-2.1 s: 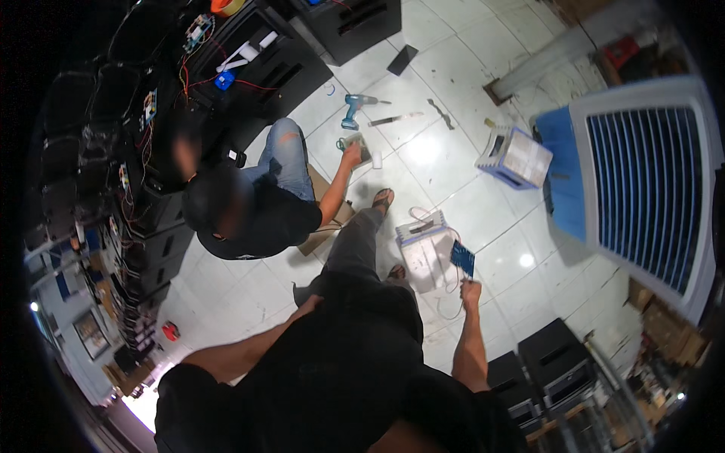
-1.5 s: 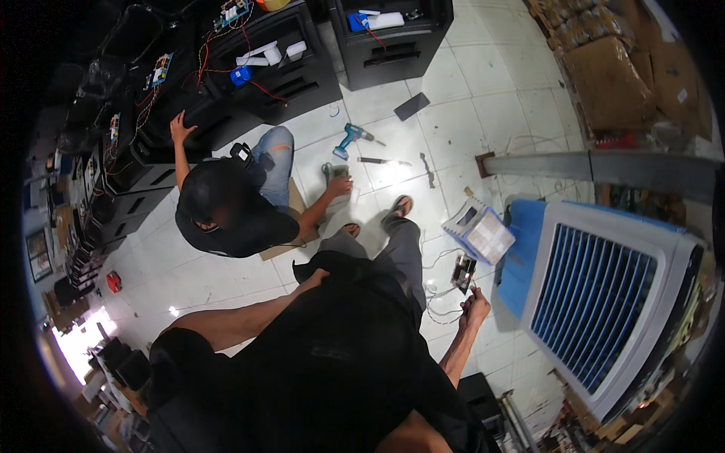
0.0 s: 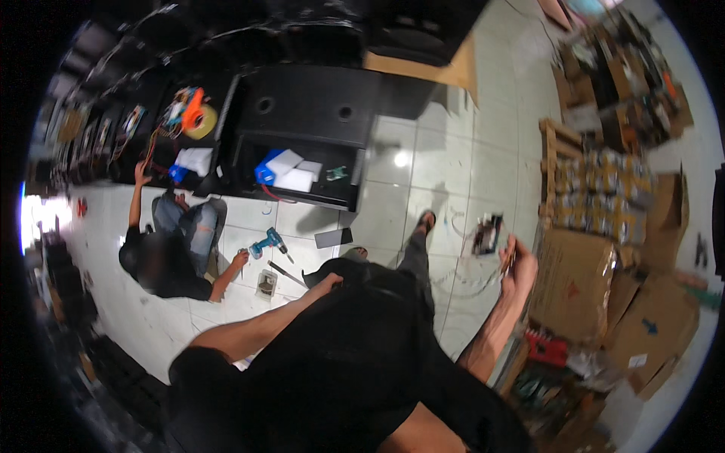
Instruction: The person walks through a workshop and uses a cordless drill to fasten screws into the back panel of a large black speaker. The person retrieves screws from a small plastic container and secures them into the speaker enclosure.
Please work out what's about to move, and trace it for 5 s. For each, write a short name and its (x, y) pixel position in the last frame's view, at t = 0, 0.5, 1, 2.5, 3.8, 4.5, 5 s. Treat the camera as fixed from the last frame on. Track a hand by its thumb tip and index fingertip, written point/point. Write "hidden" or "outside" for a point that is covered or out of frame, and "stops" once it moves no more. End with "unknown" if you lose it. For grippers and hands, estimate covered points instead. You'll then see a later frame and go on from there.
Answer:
circuit board with wires: (488, 234) (518, 129) (474, 87) (387, 44) (339, 65) hidden hidden
left hand: (344, 276)/(352, 282) (406, 244)/(388, 241) (470, 102)/(445, 87) (394, 16)/(401, 17) (395, 237)/(396, 240) (449, 233)/(453, 240) (455, 209)/(457, 214)
right hand: (520, 243)/(514, 237) (539, 140)/(527, 139) (506, 85)/(497, 88) (428, 33)/(435, 43) (326, 55)/(325, 57) (323, 90)/(324, 92) (341, 93)/(344, 93)

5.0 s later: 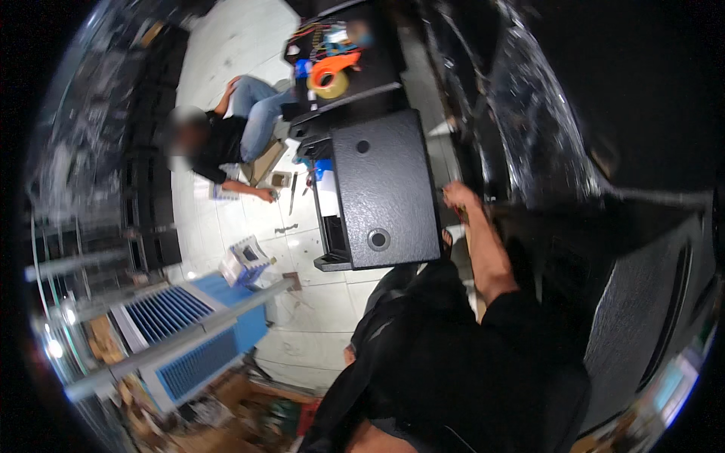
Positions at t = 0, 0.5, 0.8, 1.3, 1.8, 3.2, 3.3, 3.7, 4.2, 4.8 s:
left hand: (348, 342)/(352, 342) (369, 342)/(372, 340) (374, 330)/(376, 329) (379, 317)/(380, 318) (386, 350)/(388, 351) (350, 349)/(353, 348) (346, 341)/(348, 340) (288, 326)/(294, 326) (256, 284)/(261, 285) (228, 286)/(234, 287)
right hand: (450, 203)/(452, 206) (461, 211)/(464, 214) (464, 209)/(463, 208) (474, 209)/(472, 207) (454, 243)/(459, 246) (401, 285)/(409, 285) (385, 285)/(392, 281) (338, 253)/(344, 254) (337, 241)/(341, 246) (228, 215)/(234, 210)

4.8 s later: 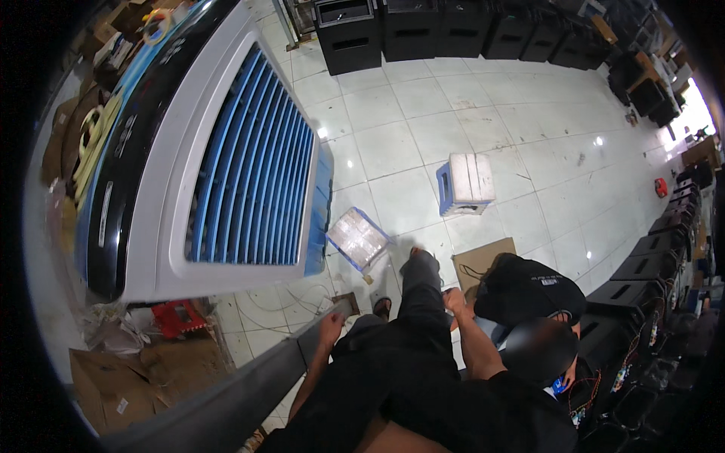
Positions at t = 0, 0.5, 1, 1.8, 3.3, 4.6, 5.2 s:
left hand: (342, 314)/(341, 316) (354, 224)/(351, 227) (363, 147)/(364, 147) (436, 83)/(432, 87) (557, 77)/(553, 79) (587, 63)/(584, 63) (602, 67)/(599, 66)
right hand: (442, 293)/(446, 296) (482, 229)/(480, 239) (467, 201)/(462, 207) (481, 174)/(477, 178) (579, 130)/(576, 130) (611, 114)/(610, 116) (626, 107)/(624, 108)

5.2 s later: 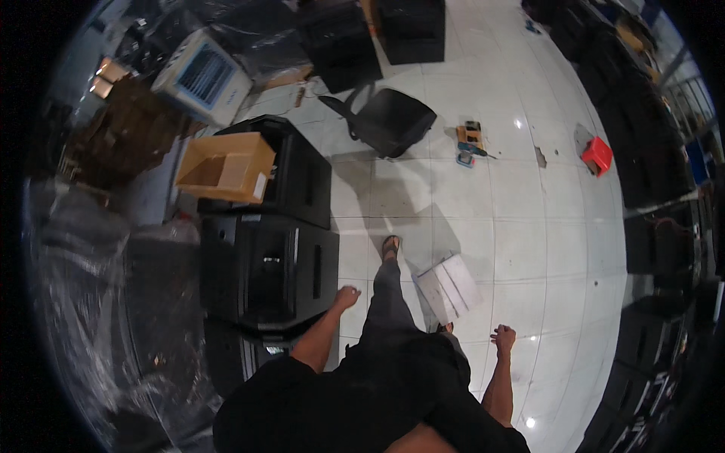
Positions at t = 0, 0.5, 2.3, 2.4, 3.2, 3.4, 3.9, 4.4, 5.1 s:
blue and white folding stool: (449, 290) (449, 290) (419, 110) (414, 109) (388, 126) (392, 119) (381, 113) stops
teal cordless drill: (470, 152) (470, 152) (470, 152) (470, 152) (470, 152) (470, 152) (470, 152) (477, 157) (499, 113)
left hand: (362, 291)/(357, 293) (372, 216)/(368, 217) (408, 93)/(387, 97) (405, 92)/(385, 97) (392, 118)/(366, 117) (390, 109)/(380, 91) (399, 106)/(397, 86) (393, 109)/(390, 87) (396, 105)/(391, 96)
right hand: (499, 326)/(496, 327) (455, 367)/(451, 371) (437, 88)/(446, 80) (433, 87)/(441, 78) (410, 100)/(418, 89) (429, 104)/(440, 102) (476, 166)/(472, 179) (479, 164)/(476, 174) (498, 126)/(501, 134)

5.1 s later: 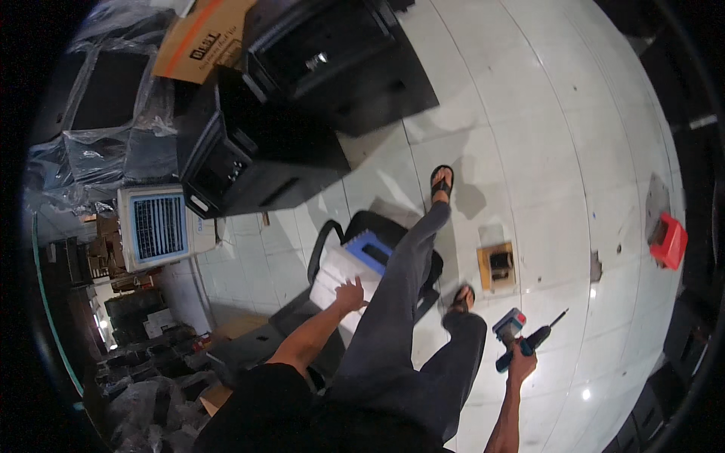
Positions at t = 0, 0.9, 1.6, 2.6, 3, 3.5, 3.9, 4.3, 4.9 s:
teal cordless drill: (520, 341) (421, 165) (402, 202) (390, 179) (384, 171) (368, 190) (338, 218) (347, 219) (367, 198)
plastic screw container on wooden board: (497, 266) (497, 266) (502, 266) (544, 213) (552, 189) (552, 198) (536, 182) (525, 263) (552, 214)
left hand: (367, 302)/(357, 276) (414, 168)/(418, 163) (407, 191)/(407, 186) (387, 172)/(390, 169) (389, 174)/(394, 172) (383, 186)/(387, 183) (357, 212)/(365, 208) (366, 212)/(371, 211) (382, 189)/(385, 188)
right hand: (518, 341)/(521, 344) (402, 194)/(428, 184) (501, 273)/(501, 283) (549, 220)/(548, 226) (566, 201)/(563, 209) (575, 209)/(568, 219) (566, 207)/(555, 223) (548, 290)/(534, 297) (575, 229)/(563, 243)

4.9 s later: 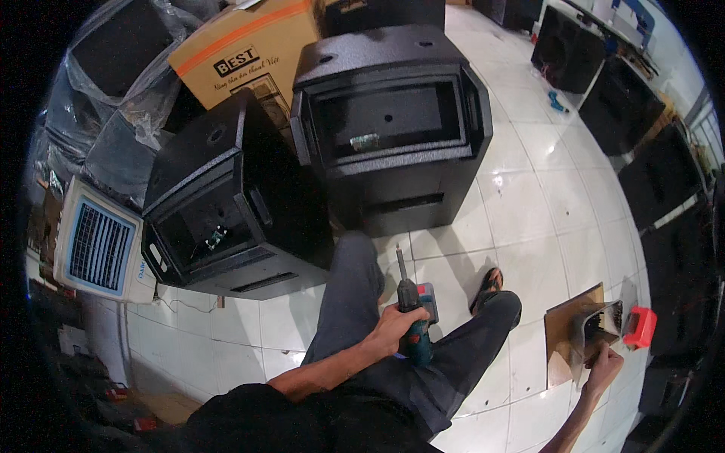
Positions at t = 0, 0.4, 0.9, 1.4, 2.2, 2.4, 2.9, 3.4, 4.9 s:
teal cordless drill: (416, 323) (429, 297) (406, 269) (411, 242) (415, 215) (430, 197) (493, 158) (532, 169) (529, 180)
plastic screw container on wooden board: (587, 332) (604, 236) (539, 152) (461, 58) (387, 41) stops
left hand: (428, 313)/(425, 310) (437, 287)/(436, 288) (414, 254)/(412, 254) (417, 234)/(417, 237) (419, 203)/(418, 214) (434, 179)/(437, 196) (498, 130)/(491, 146) (393, 33)/(395, 32) (365, 58)/(369, 60)
right hand: (605, 340)/(593, 353) (627, 234)/(622, 255) (568, 136)/(571, 161) (470, 28)/(484, 45) (420, 53)/(425, 67) (473, 215)/(441, 174) (484, 187)/(476, 179) (545, 174)/(525, 174) (535, 186)/(521, 183)

